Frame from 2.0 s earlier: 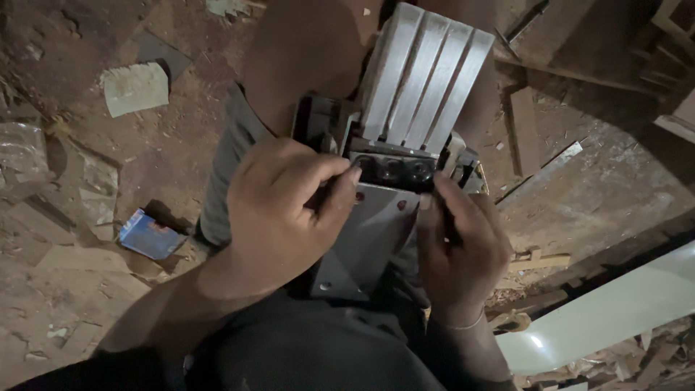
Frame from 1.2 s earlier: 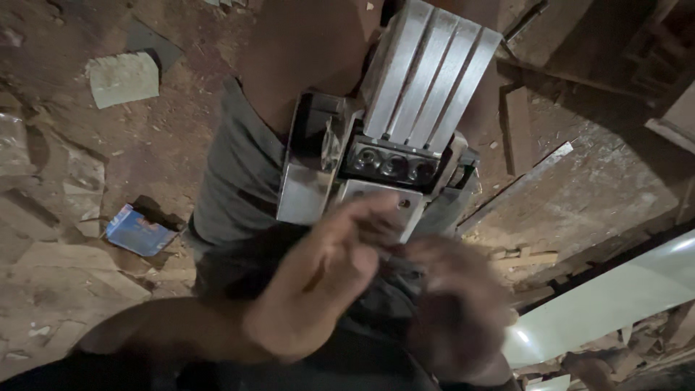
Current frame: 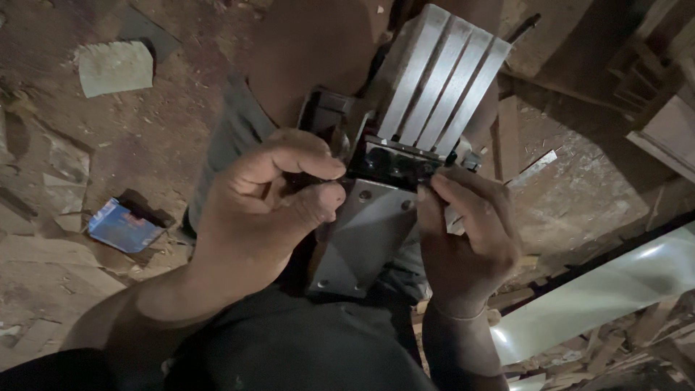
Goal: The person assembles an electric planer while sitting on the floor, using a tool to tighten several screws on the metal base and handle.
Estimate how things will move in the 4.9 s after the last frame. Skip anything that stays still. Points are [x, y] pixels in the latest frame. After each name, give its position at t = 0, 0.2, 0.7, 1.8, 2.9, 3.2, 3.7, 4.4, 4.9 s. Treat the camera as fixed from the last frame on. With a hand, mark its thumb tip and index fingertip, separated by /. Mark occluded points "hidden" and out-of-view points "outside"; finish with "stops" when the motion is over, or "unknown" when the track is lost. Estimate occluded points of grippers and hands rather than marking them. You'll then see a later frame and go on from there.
black three-hole blade clamp plate: [400, 165] [400, 165] [400, 165] [408, 169] [403, 166] [400, 164] [409, 155] [412, 162] [414, 168]
small dark bolt: [340, 180] [342, 178] [365, 173] [380, 165] [376, 161] [376, 161] hidden hidden hidden
left hand: [329, 198]/[333, 177] [334, 193]/[336, 174] [357, 191]/[357, 179] [365, 186]/[374, 177] [356, 259]/[392, 199] [379, 274]/[411, 185] [372, 179]/[378, 159] [380, 179]/[405, 143] [381, 163]/[411, 134]
right hand: [425, 189]/[437, 185] [421, 188]/[433, 189] [420, 184]/[433, 192] [392, 207]/[411, 195] [368, 259]/[390, 244] [372, 245]/[395, 240] [414, 180]/[418, 174] [410, 183]/[422, 171] [437, 177]/[445, 164]

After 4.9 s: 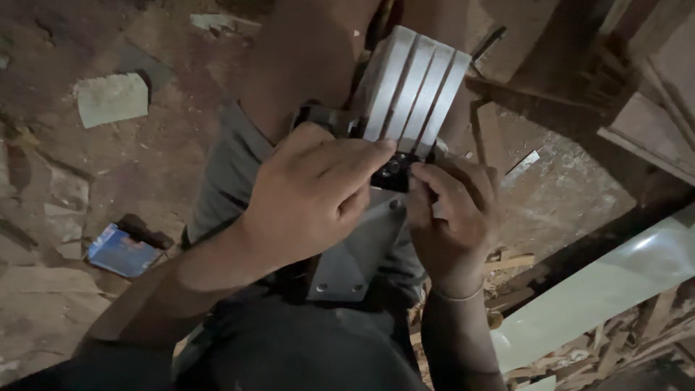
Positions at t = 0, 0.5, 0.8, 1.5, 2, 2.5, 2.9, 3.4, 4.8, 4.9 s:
electric planer: [380, 172] [388, 170] [389, 169] [381, 180] [376, 179] [374, 176] [375, 174] [376, 175] [366, 174] [366, 174]
T-handle socket wrench: [483, 50] [483, 50] [482, 65] [468, 203] [473, 197] [464, 203] [460, 200] [449, 199] [436, 198] [436, 198]
black three-hole blade clamp plate: [395, 171] [414, 175] [415, 174] hidden hidden hidden hidden hidden hidden hidden
left hand: [365, 168]/[387, 138] [390, 182]/[416, 149] [396, 179]/[426, 134] [396, 183]/[413, 152] [401, 186]/[413, 148] [402, 181]/[413, 147] [402, 186]/[417, 147] [401, 183]/[414, 147] [395, 177]/[406, 142] [395, 178]/[407, 144]
right hand: [418, 178]/[423, 165] [517, 65]/[515, 59] [455, 30]/[451, 22] [452, 197]/[453, 186] [446, 185]/[448, 178] [429, 188]/[442, 180] [428, 187]/[438, 178] [408, 188]/[432, 174] [409, 189]/[424, 173] [411, 177]/[424, 168]

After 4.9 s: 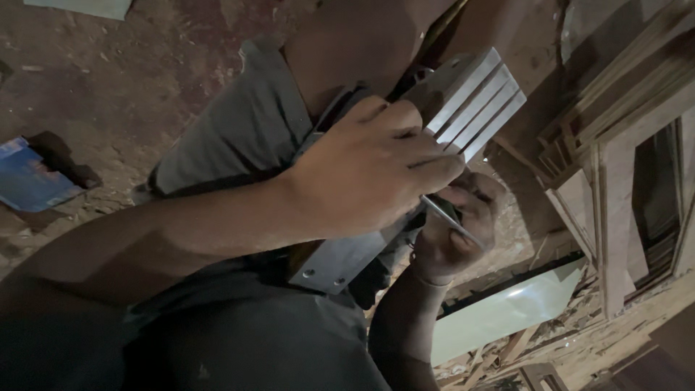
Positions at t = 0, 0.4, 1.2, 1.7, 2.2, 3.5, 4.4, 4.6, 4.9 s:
T-handle socket wrench: [448, 215] [466, 213] [440, 211] [458, 212] [461, 216] [456, 217] [465, 211] [459, 210] [450, 200]
left hand: [431, 188]/[455, 161] [431, 184]/[478, 124] [422, 175]/[474, 127] [430, 186]/[473, 125] [427, 178]/[474, 123] [424, 183]/[476, 127] [391, 172]/[410, 146] [388, 173]/[397, 156] [392, 170]/[403, 149]
right hand: [432, 190]/[445, 186] [439, 194]/[448, 206] [436, 194]/[444, 187] [441, 186]/[449, 185] [426, 197]/[445, 168] [427, 196]/[442, 187] [439, 198]/[449, 185] [434, 188]/[446, 181] [414, 182]/[441, 176]

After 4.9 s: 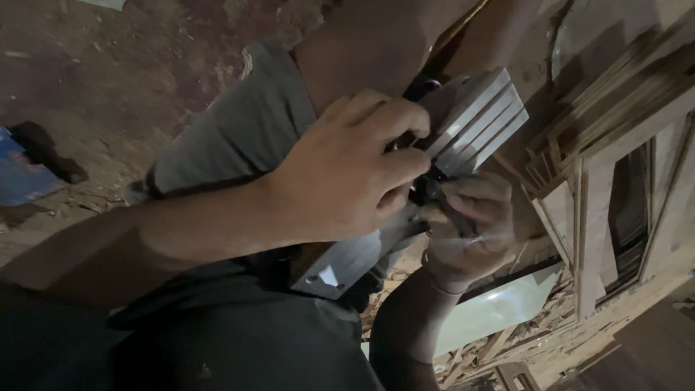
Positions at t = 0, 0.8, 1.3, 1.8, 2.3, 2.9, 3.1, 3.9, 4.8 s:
T-handle socket wrench: [456, 217] [458, 215] [458, 223] [464, 219] [468, 214] [467, 213] [473, 210] [468, 211] [459, 225]
left hand: [401, 186]/[415, 167] [424, 194]/[434, 187] [421, 210]/[442, 184] [426, 209]/[446, 183] [426, 216]/[447, 183] [425, 213]/[441, 186] [426, 211]/[443, 182] [421, 208]/[436, 184] [429, 208]/[440, 182]
right hand: [422, 198]/[448, 193] [474, 228]/[496, 220] [458, 242]/[475, 230] [479, 243]/[493, 233] [464, 233]/[476, 216] [475, 237]/[487, 206] [486, 226]/[495, 207] [483, 224]/[480, 209] [480, 214]/[505, 187]

